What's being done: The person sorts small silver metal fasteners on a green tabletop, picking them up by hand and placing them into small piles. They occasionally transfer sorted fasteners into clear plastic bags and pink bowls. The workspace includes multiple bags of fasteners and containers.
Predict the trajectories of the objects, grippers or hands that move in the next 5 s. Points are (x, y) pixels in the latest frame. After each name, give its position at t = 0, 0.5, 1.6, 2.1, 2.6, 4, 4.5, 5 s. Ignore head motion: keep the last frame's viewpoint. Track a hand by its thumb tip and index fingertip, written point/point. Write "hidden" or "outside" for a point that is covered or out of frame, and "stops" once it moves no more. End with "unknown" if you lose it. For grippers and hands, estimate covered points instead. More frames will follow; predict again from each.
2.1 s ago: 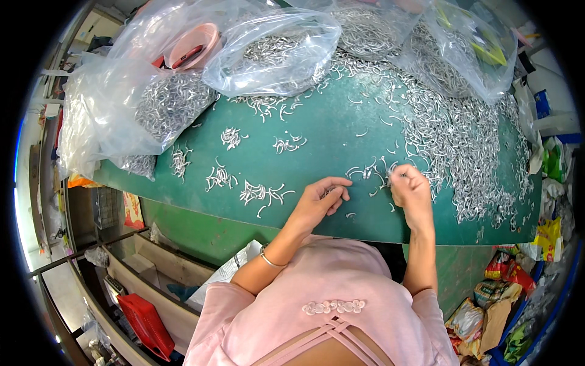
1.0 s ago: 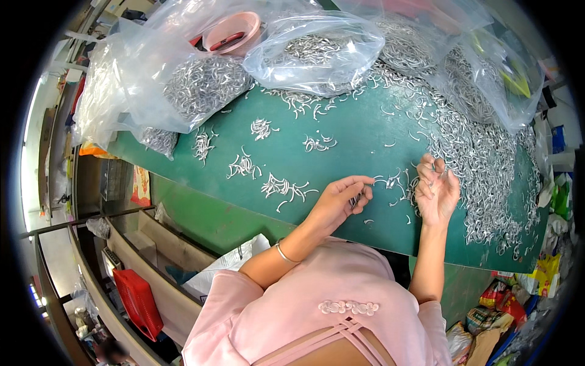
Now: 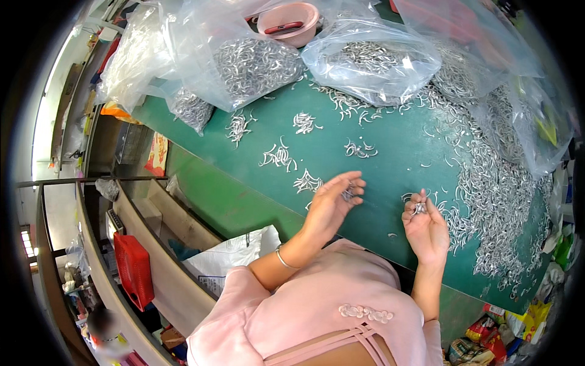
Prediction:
handful of curved silver fasteners: (348, 193) (277, 171) (283, 159) (279, 158) hidden hidden hidden hidden
handful of curved silver fasteners: (419, 208) hidden (344, 137) hidden hidden hidden hidden hidden
left hand: (343, 177)/(356, 171) (266, 161)/(276, 151) (291, 158)/(289, 150) (285, 155)/(284, 148) (291, 159)/(290, 150) (405, 203)/(410, 198) (408, 202)/(411, 190) (408, 191)/(410, 193)
right hand: (428, 199)/(422, 192) (428, 196)/(425, 202) (344, 121)/(333, 120) (326, 110)/(316, 110) (326, 123)/(320, 112) (434, 226)/(442, 217) (441, 222)/(443, 219) (454, 218)/(451, 214)

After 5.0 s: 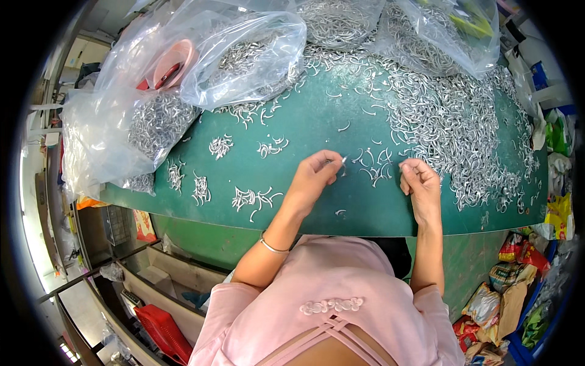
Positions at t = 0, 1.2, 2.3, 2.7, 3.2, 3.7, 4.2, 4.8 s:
handful of curved silver fasteners: (343, 160) hidden (354, 163) (360, 181) stops
handful of curved silver fasteners: hidden (407, 177) (396, 177) (377, 182) (379, 179) (397, 181) hidden hidden
left hand: (338, 163)/(342, 163) (367, 180)/(364, 171) (358, 164)/(357, 162) (371, 178)/(371, 173) (353, 173)/(357, 167) (351, 175)/(355, 170) (352, 163)/(373, 169) (362, 176)/(373, 169)
right hand: (404, 166)/(400, 163) (393, 177)/(395, 175) (392, 176)/(384, 169) (388, 167)/(372, 160) (392, 168)/(375, 160) (407, 170)/(389, 163) (379, 182)/(364, 170) (390, 171)/(372, 169)

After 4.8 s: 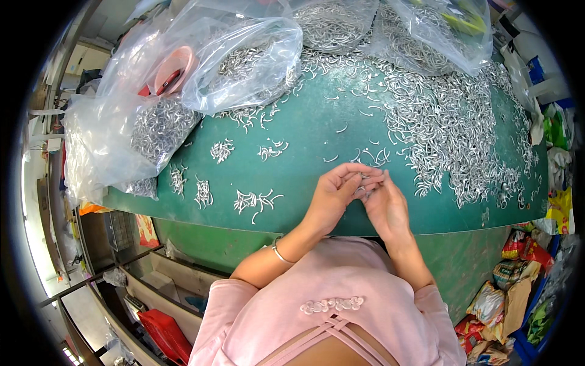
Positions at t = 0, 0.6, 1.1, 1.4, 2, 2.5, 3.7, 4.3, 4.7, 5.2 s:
handful of curved silver fasteners: (361, 183) (322, 167) (335, 186) (341, 197) (345, 190) (345, 193) (309, 200) (274, 195) hidden hidden
handful of curved silver fasteners: hidden (396, 184) (385, 186) (383, 185) (379, 185) (377, 185) (335, 162) (293, 153) (302, 160) (303, 167)
left hand: (361, 176)/(371, 169) (322, 165)/(331, 153) (334, 175)/(345, 169) (340, 185)/(353, 178) (335, 173)/(355, 172) (341, 178)/(357, 175) (303, 189)/(316, 180) (260, 187)/(275, 171) (192, 163)/(205, 145) (251, 184)/(255, 172)
right hand: (388, 170)/(371, 169) (376, 179)/(374, 179) (360, 190)/(365, 176) (366, 168)/(369, 160) (361, 184)/(363, 184) (371, 191)/(367, 179) (340, 143)/(321, 145) (294, 135)/(280, 138) (305, 143)/(292, 145) (312, 146)/(293, 148)

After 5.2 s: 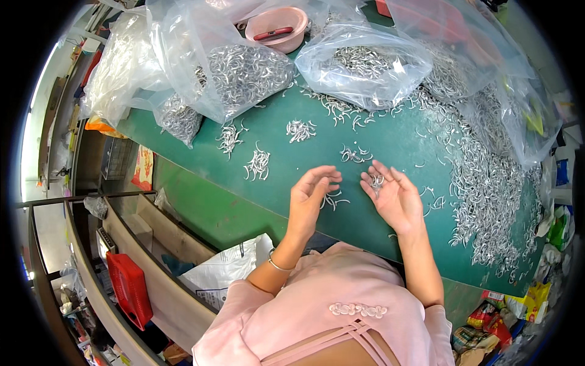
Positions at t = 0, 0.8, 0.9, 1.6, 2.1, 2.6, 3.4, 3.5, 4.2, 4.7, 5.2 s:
loose cluster of silver fasteners: hidden hidden hidden (452, 222) (431, 210) (436, 215) (434, 208) stops
left hand: (325, 177)/(332, 167) (335, 186)/(338, 173) (336, 186)/(340, 173) (395, 235)/(411, 206) (418, 218)/(433, 194) (407, 201)/(419, 194) outside outside outside (394, 234)/(408, 226) (390, 218)/(403, 200)
right hand: (394, 168)/(373, 161) (424, 185)/(418, 177) (428, 190)/(424, 182) (442, 235)/(458, 217) (420, 224)/(424, 212) (435, 227)/(450, 209) (447, 216)/(452, 214) (453, 215)/(457, 214) (463, 218)/(467, 215) (460, 224)/(468, 219) (447, 226)/(450, 219)

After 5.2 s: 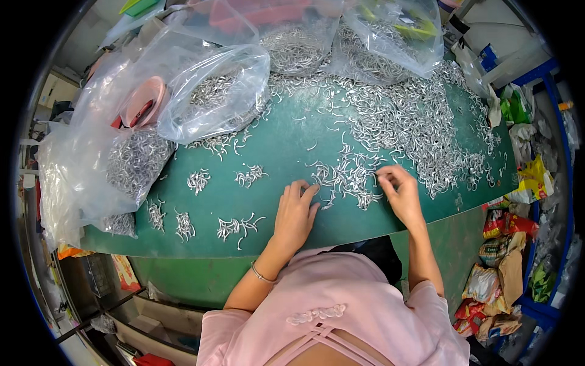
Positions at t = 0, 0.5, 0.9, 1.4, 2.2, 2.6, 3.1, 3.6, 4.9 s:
loose cluster of silver fasteners: (348, 178) (348, 178) (348, 178) (348, 178) (330, 181) hidden hidden hidden hidden
handful of curved silver fasteners: hidden hidden hidden hidden hidden (317, 185) (314, 184) hidden (302, 209)
left hand: (317, 209)/(317, 186) (317, 205)/(322, 192) (319, 206)/(316, 186) (324, 194)/(329, 184) (317, 199)/(315, 177) (315, 190)/(316, 179) (310, 194)/(311, 178) (322, 185)/(326, 174) (307, 206)/(314, 194)
right hand: (378, 181)/(377, 174) (396, 174)/(395, 168) (399, 181)/(401, 163) (401, 167)/(406, 156) (339, 195)/(336, 164) (391, 153)/(389, 146) (364, 165)/(366, 159) (352, 178)/(349, 175) (350, 188)/(349, 160)

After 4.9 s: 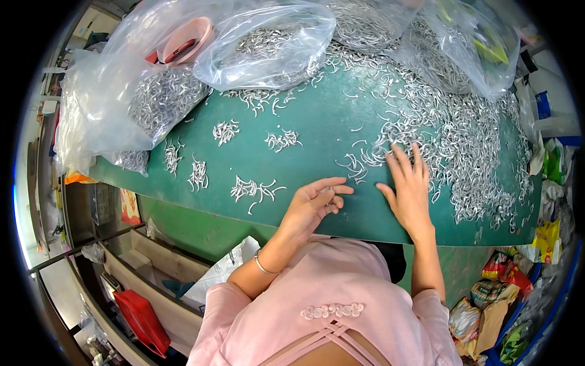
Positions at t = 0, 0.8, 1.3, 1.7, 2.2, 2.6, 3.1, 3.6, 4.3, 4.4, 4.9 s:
handful of curved silver fasteners: (327, 190) (325, 189) (323, 189) (324, 189) (322, 189) (337, 205) (334, 208) (332, 211) (340, 203) (337, 204) (332, 199)
left hand: (335, 189)/(344, 179) (334, 193)/(340, 177) (332, 192)/(338, 178) (334, 191)/(341, 179) (331, 191)/(338, 180) (339, 193)/(351, 187) (345, 194)/(359, 189) (342, 199)/(356, 191) (341, 184)/(356, 179) (337, 188)/(355, 186) (343, 202)/(352, 183)
right hand: (382, 184)/(390, 155) (387, 173)/(399, 149) (410, 176)/(409, 164) (385, 178)/(397, 162) (444, 156)/(448, 150) (383, 164)/(390, 162) (368, 156)/(372, 132) (368, 154)/(374, 147) (358, 200)/(356, 187) (383, 172)/(391, 154) (370, 160)/(375, 152)

